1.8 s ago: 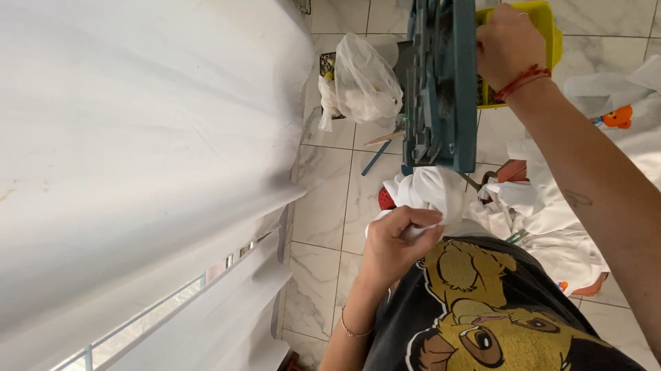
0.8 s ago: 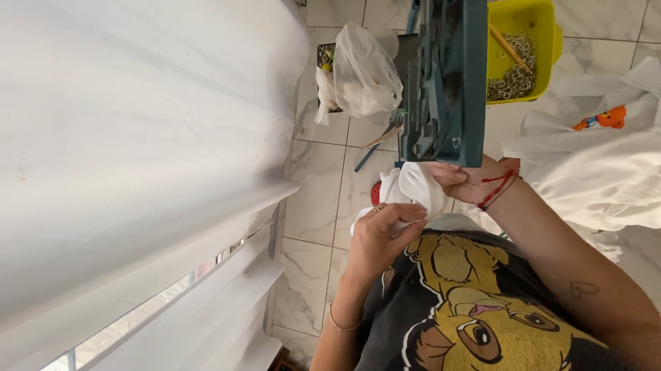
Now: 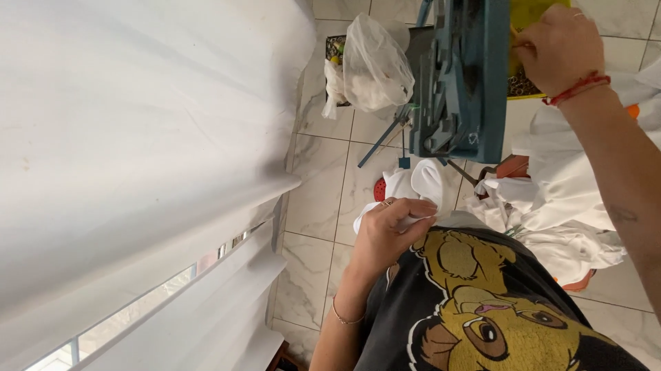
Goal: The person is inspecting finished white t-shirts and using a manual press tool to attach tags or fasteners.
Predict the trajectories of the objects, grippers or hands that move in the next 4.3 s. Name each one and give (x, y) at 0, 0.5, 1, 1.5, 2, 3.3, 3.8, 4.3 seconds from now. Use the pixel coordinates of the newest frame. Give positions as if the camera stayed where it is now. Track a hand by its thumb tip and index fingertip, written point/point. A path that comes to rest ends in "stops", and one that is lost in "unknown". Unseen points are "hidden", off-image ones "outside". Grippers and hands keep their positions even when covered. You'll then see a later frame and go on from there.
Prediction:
small white garment: (413, 185) (403, 190) (401, 193) (412, 208) (427, 206) (443, 208) (442, 207) (427, 191)
left hand: (432, 221)/(431, 212) (423, 221)/(420, 217) (420, 226)/(423, 224) (422, 232)/(426, 230) (405, 229)/(406, 225) (405, 229)/(402, 220) (407, 226)/(396, 216) (444, 223)/(440, 214)
right hand: (514, 46)/(522, 44) (444, 113)/(454, 115) (443, 157)/(441, 148) (451, 204)/(445, 196) (481, 202)/(472, 191) (525, 188)/(529, 181) (523, 183)/(531, 180) (455, 217)/(457, 203)

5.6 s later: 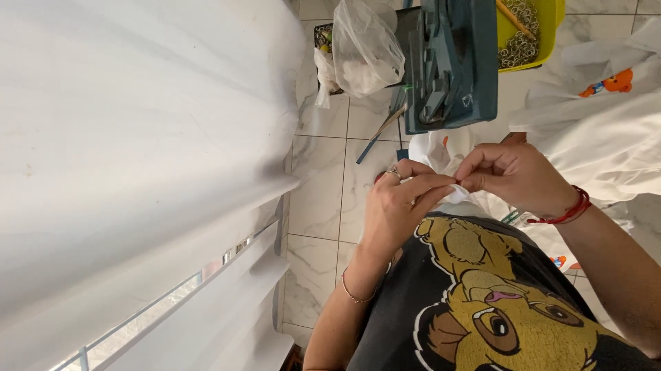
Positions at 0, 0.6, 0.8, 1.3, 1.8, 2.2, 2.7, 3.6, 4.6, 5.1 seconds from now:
small white garment: (438, 163) (416, 178) (412, 172) (403, 152) (413, 155) (418, 145) (414, 150) (421, 143) (435, 152) (396, 162)
left hand: (449, 185)/(451, 178) (443, 181)/(433, 175) (436, 176)/(436, 167) (424, 164)/(423, 164) (410, 133)/(412, 140) (410, 126)/(409, 130) (410, 128)/(410, 132) (410, 128)/(408, 131) (452, 169)/(453, 172) (429, 171)/(428, 177)
right hand: (461, 184)/(458, 180) (451, 180)/(436, 168) (448, 175)/(445, 170) (442, 165)/(437, 161) (450, 129)/(455, 142) (435, 112)/(451, 129) (438, 115)/(454, 129) (445, 120)/(462, 138) (476, 4)/(477, 9) outside

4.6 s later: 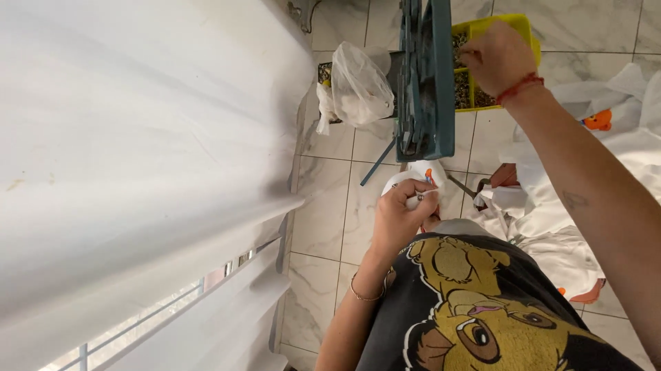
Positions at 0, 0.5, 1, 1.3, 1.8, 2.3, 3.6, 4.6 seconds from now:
small white garment: (415, 180) (381, 188) (386, 190) (376, 181) (382, 182) (381, 181) (371, 184) (379, 160)
left hand: (430, 196)/(431, 198) (410, 197)/(409, 203) (408, 199)/(408, 198) (409, 196)/(409, 193) (403, 193)/(404, 197) (407, 194)/(408, 200) (408, 198)/(408, 195) (398, 154)/(399, 157)
right hand: (457, 52)/(459, 56) (448, 37)/(469, 34) (445, 91)/(465, 106) (422, 154)/(439, 176) (448, 129)/(456, 130) (494, 77)/(496, 68) (409, 153)/(418, 142) (405, 145)/(409, 144)

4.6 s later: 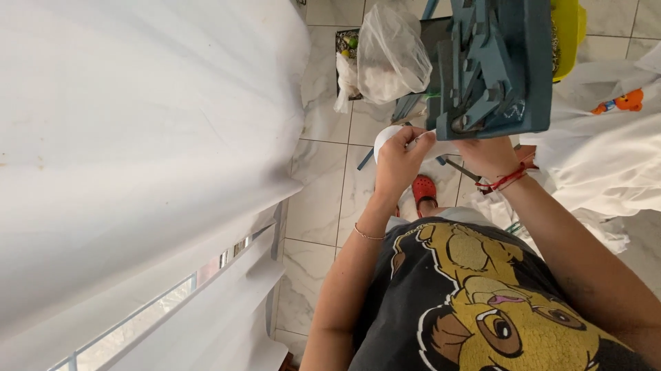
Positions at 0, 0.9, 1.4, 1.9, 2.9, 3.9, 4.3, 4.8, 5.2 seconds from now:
small white garment: (408, 142) (399, 147) (421, 147) (467, 196) (490, 205) (442, 182) (444, 183) (455, 184) (450, 181)
left hand: (431, 135)/(429, 138) (428, 133)/(422, 146) (435, 142)/(430, 154) (445, 177)/(437, 170) (473, 210)/(480, 200) (461, 191)/(441, 172) (465, 190)/(447, 185) (445, 180)/(442, 176) (444, 181)/(439, 179)
right hand: (438, 125)/(442, 125) (475, 181)/(486, 170) (457, 140)/(459, 145) (519, 158)/(506, 157) (507, 63)/(501, 65) (444, 127)/(456, 118) (457, 135)/(455, 126) (520, 54)/(522, 50) (519, 56)/(518, 55)

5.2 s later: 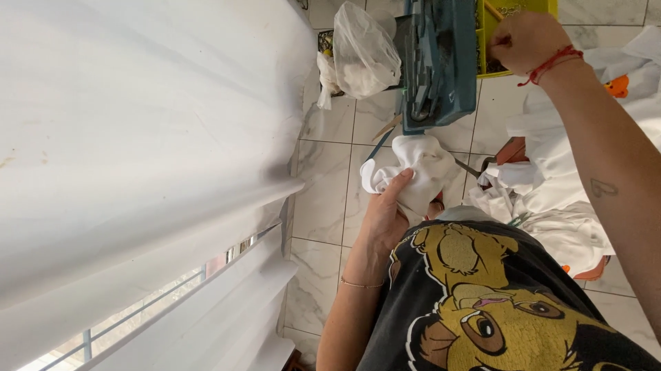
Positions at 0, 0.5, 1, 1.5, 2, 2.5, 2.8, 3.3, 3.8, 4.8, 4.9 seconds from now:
small white garment: (416, 171) (417, 172) (408, 170) (398, 172) (387, 167) (369, 167) (369, 168) (392, 180) (403, 181) (394, 179) (395, 180)
left hand: (407, 171)/(408, 170) (408, 170)/(408, 167) (398, 169)/(404, 168) (389, 164)/(393, 164) (385, 163)/(386, 162) (396, 177)/(377, 163) (396, 185)/(381, 169) (407, 199)/(394, 175) (409, 182)/(406, 183) (410, 179)/(402, 174) (411, 178)/(402, 173)
right hand: (493, 48)/(494, 48) (490, 51)/(493, 53) (506, 45)/(506, 41) (442, 105)/(434, 105) (422, 138)/(421, 139) (399, 176)/(395, 164) (402, 171)/(400, 162) (406, 193)/(399, 183) (419, 182)/(412, 170) (418, 176)/(414, 161) (418, 174)/(416, 158)

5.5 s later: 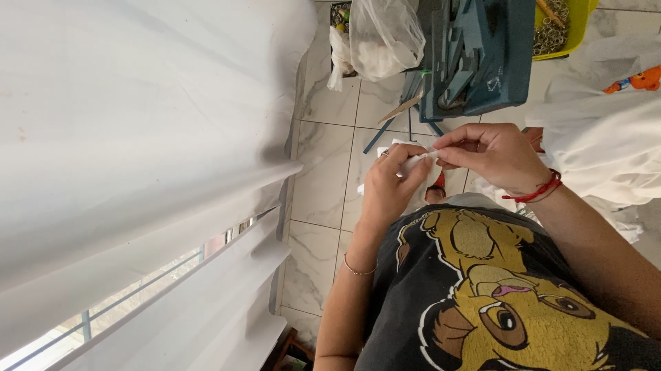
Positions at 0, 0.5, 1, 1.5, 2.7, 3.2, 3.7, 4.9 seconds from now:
small white garment: (411, 167) (411, 143) (409, 142) (407, 136) (404, 139) (408, 141) stops
left hand: (426, 161)/(424, 158) (428, 124)/(426, 123) (422, 118)/(422, 117) (420, 116)/(421, 124) (423, 123)/(422, 126) (426, 127)/(424, 130) (425, 125)/(422, 132) (419, 115)/(420, 128)
right hand: (440, 153)/(434, 146) (430, 101)/(443, 101) (430, 102)/(436, 102) (439, 116)/(439, 92) (434, 113)/(439, 98) (447, 119)/(448, 114) (436, 117)/(436, 101) (451, 103)/(443, 85)

